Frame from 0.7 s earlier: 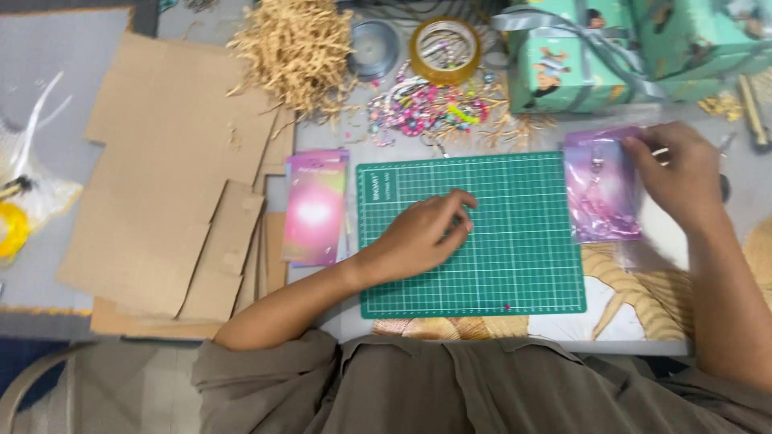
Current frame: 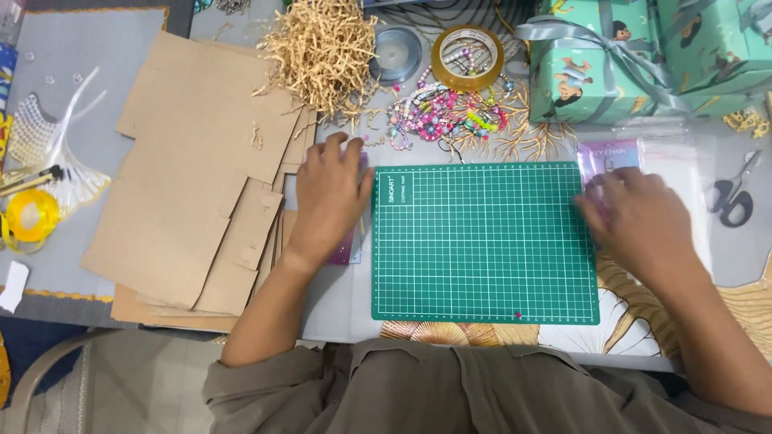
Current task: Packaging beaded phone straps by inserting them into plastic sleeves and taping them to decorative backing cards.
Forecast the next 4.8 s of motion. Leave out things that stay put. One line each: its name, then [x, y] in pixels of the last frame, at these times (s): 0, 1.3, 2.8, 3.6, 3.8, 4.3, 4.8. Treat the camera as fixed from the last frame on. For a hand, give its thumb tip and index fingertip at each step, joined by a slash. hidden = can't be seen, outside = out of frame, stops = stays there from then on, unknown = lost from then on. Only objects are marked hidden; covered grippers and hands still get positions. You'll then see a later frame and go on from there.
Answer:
beaded strap on purple card in plastic sleeve: [613, 190] [633, 177] [633, 189] stops
flat brown cardboard box blank: [197, 169] [197, 169] [216, 187] [239, 182] stops
left hand: [371, 169]/[360, 145] [369, 176]/[356, 158] [220, 206]/[205, 208] [304, 93]/[295, 77] [293, 62]/[269, 25] [171, 196]/[137, 222] [152, 235]/[144, 252]
right hand: [580, 197]/[599, 187] [601, 193]/[602, 172] [561, 216]/[559, 194] [547, 227]/[541, 211] [548, 230]/[541, 213] [540, 236]/[533, 223] [543, 240]/[536, 226]

